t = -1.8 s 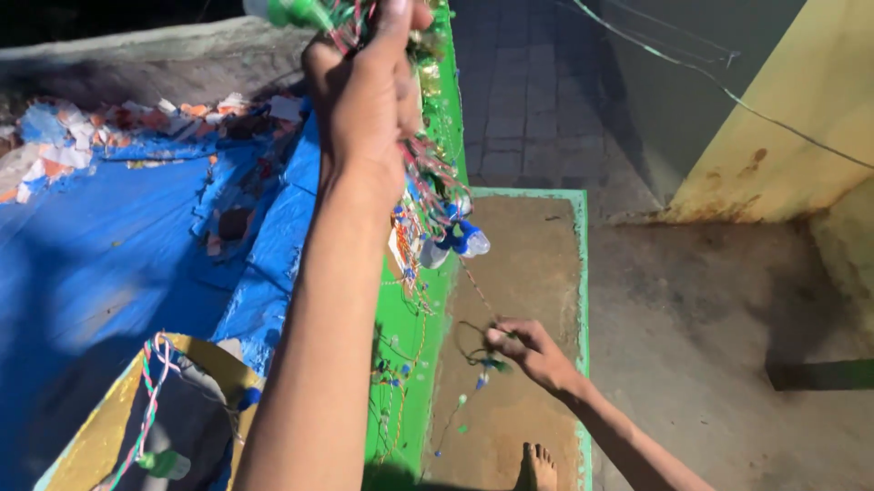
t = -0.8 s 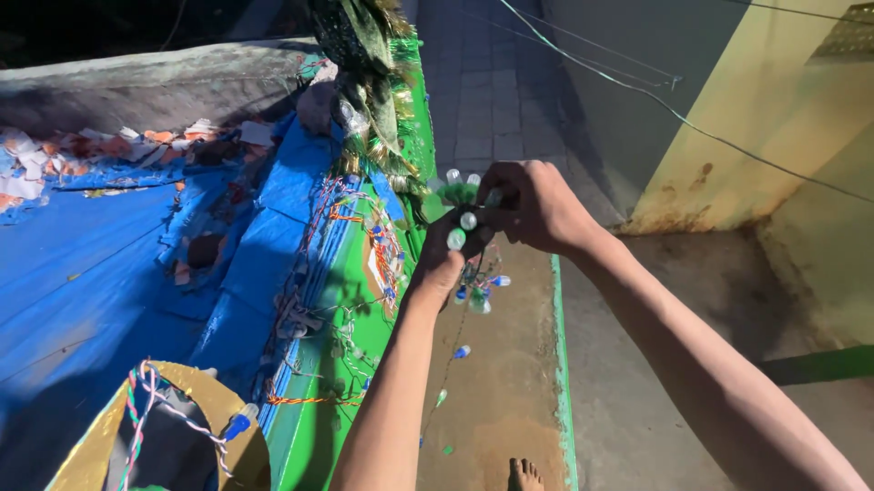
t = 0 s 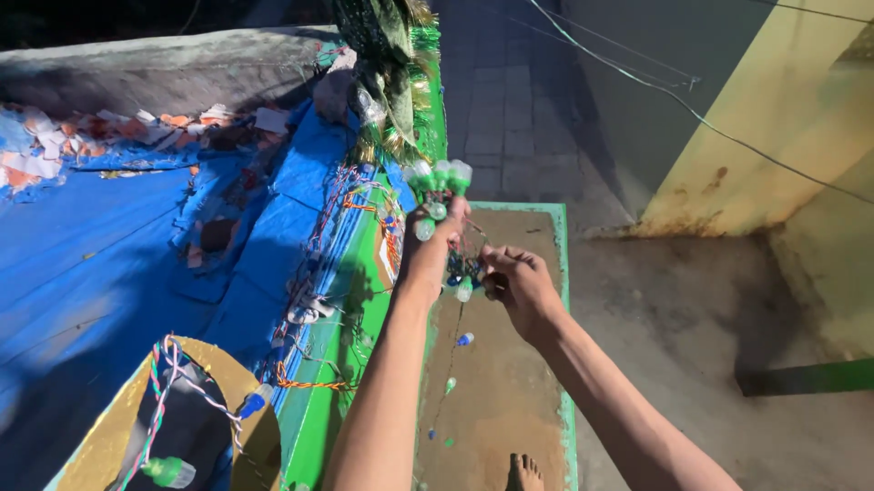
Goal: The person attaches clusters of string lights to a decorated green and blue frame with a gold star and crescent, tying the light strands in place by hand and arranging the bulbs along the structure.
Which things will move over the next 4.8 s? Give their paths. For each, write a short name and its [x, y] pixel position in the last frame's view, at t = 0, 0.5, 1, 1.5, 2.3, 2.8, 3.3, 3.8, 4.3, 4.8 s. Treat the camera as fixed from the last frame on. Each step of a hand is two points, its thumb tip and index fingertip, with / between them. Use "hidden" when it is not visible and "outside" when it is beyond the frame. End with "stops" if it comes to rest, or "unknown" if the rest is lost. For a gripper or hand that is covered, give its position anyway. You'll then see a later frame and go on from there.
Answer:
bunch of green and blue string lights: [445, 225] [402, 232] [383, 240] [380, 251] [368, 241] [387, 217] [377, 246] [432, 265] [406, 226] [387, 217]
left hand: [462, 202]/[467, 216] [396, 199]/[400, 205] [361, 201]/[372, 208] [343, 212]/[359, 224] [345, 201]/[363, 213] [367, 165]/[390, 179] [385, 228]/[380, 227] [434, 262]/[440, 241] [413, 199]/[425, 201] [379, 180]/[383, 196]
right hand: [490, 255]/[489, 268] [546, 277]/[542, 296] [521, 370]/[518, 373] [543, 365]/[526, 367] [491, 370]/[481, 370] [476, 319]/[449, 328] [475, 270]/[486, 286] [431, 228]/[439, 247] [476, 329]/[462, 323] [457, 366]/[448, 361]

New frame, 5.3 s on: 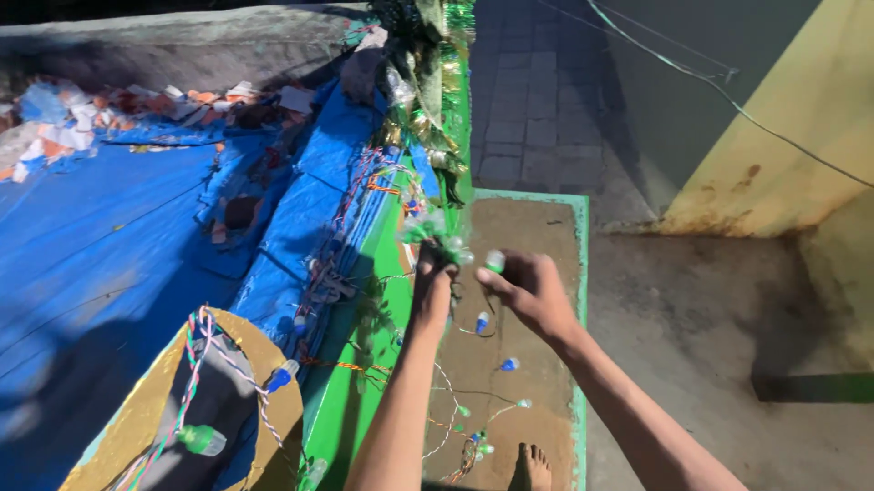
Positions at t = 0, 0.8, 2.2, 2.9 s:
bunch of green and blue string lights: [448, 266] [460, 267] [438, 179] [547, 126]
left hand: [453, 260]/[449, 244] [465, 254]/[470, 253] [435, 130]/[439, 128] [556, 54]/[544, 83]
right hand: [481, 274]/[491, 284] [483, 245]/[491, 246] [583, 476]/[574, 441] [460, 403]/[454, 392]

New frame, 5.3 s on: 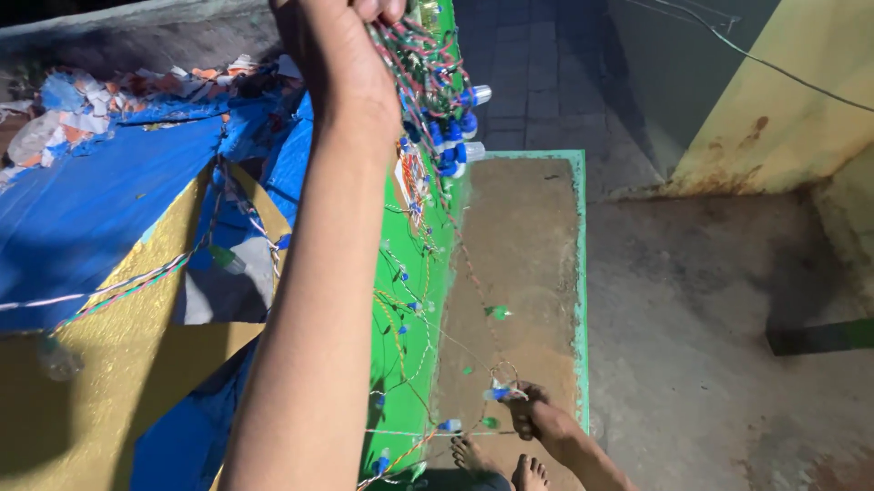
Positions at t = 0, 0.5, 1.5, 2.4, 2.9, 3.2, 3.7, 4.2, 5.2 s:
bunch of green and blue string lights: [410, 55] [469, 108] [390, 175] [443, 283] [469, 268] [486, 223] [444, 199] [435, 221] [464, 305]
right hand: [512, 403]/[512, 402] [498, 384]/[508, 337] [509, 303]/[504, 314] [450, 270]/[452, 269] [521, 300]/[521, 266] [510, 338]/[511, 332] [481, 331]/[477, 338] [465, 407]/[468, 413] [477, 308]/[481, 310]

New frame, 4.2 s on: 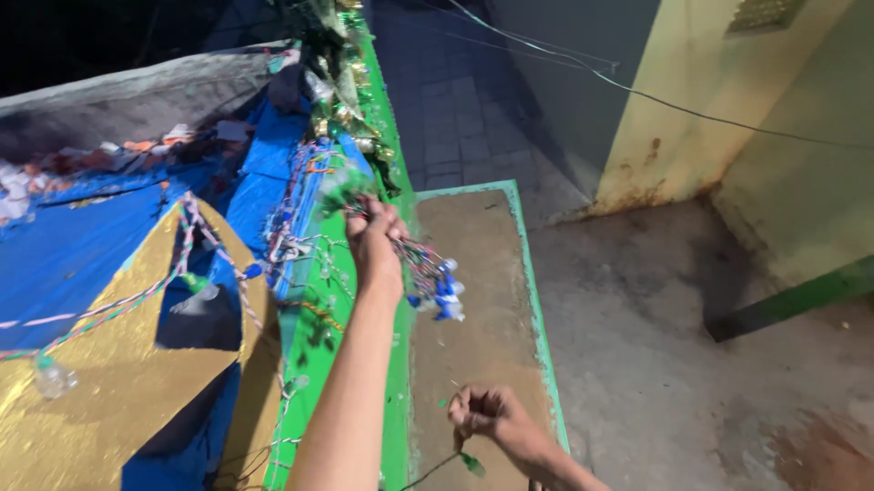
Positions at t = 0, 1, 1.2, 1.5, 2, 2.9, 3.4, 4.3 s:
bunch of green and blue string lights: [396, 243] [435, 317] [434, 326] [433, 319] [413, 308] [390, 307] [463, 377] [496, 387]
left hand: [385, 202]/[373, 204] [436, 314]/[443, 302] [435, 326]/[450, 302] [439, 328]/[448, 293] [424, 287]/[421, 298] [380, 275]/[392, 275] [473, 365]/[478, 361] [505, 413]/[483, 365]
right hand: [454, 413]/[457, 418] [448, 315]/[452, 317] [442, 317]/[448, 319] [436, 309]/[439, 313] [412, 429]/[408, 416] [438, 468]/[432, 456] [504, 356]/[496, 355] [482, 375]/[469, 380]

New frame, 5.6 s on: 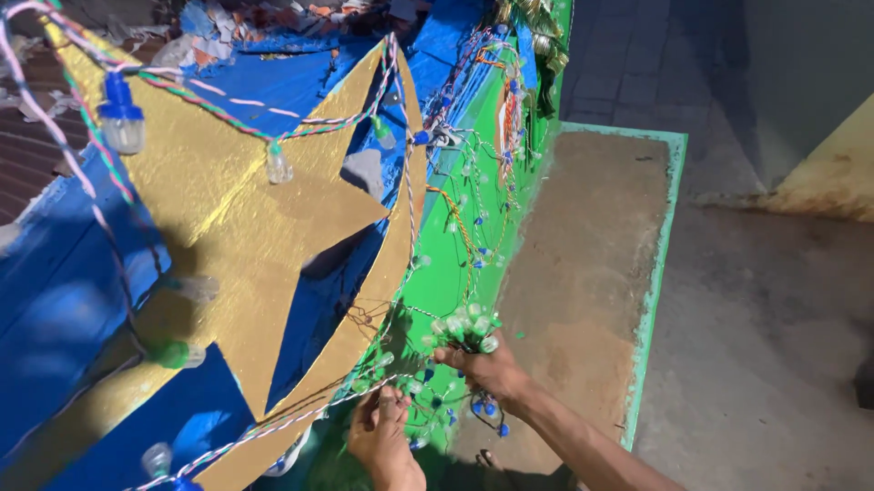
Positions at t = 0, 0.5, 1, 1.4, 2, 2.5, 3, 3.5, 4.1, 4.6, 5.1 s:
bunch of green and blue string lights: [472, 355] [493, 369] [482, 383] [468, 418] [460, 390] [466, 391] [465, 387] [466, 349] [474, 385] [469, 401] [476, 366]
left hand: [388, 389]/[381, 384] [417, 386]/[420, 385] [417, 383]/[419, 380] [409, 390]/[409, 384] [410, 396]/[409, 388] [425, 384]/[420, 376] [423, 394]/[414, 380] [426, 374]/[416, 364] [438, 374]/[432, 364] [416, 373]/[416, 375] [423, 370]/[420, 377]
right hand: [435, 351]/[447, 348] [451, 363]/[465, 362] [443, 385]/[461, 378] [435, 414]/[444, 412] [423, 392]/[431, 384] [433, 378]/[446, 393] [433, 382]/[432, 388] [429, 349]/[443, 337] [441, 381]/[445, 375] [437, 396]/[442, 393] [447, 358]/[455, 356]

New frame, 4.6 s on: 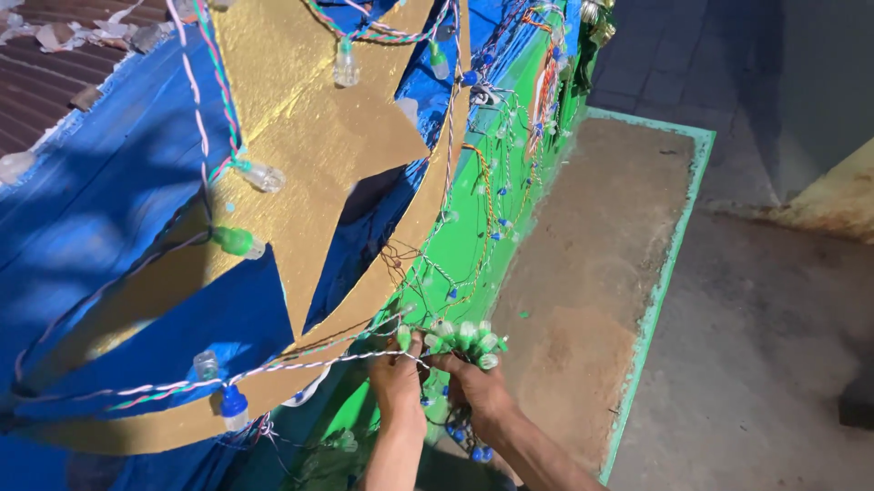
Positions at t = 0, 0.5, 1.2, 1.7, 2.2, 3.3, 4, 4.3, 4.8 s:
bunch of green and blue string lights: [466, 368] [475, 338] [467, 305] [523, 324] [463, 345] [519, 332] [642, 281] [646, 308] [657, 380]
left hand: [416, 336]/[416, 338] [425, 334]/[420, 341] [422, 331]/[413, 335] [418, 332]/[424, 328] [410, 333]/[411, 329] [438, 369]/[438, 362] [515, 383]/[506, 372] [540, 376]/[548, 382] [539, 360]/[545, 353]
right hand: [436, 359]/[441, 357] [448, 327]/[456, 326] [445, 308]/[459, 297] [489, 313]/[498, 305] [430, 333]/[447, 333] [490, 325]/[501, 322] [626, 241]/[622, 250] [636, 263]/[634, 273] [659, 346]/[655, 345]

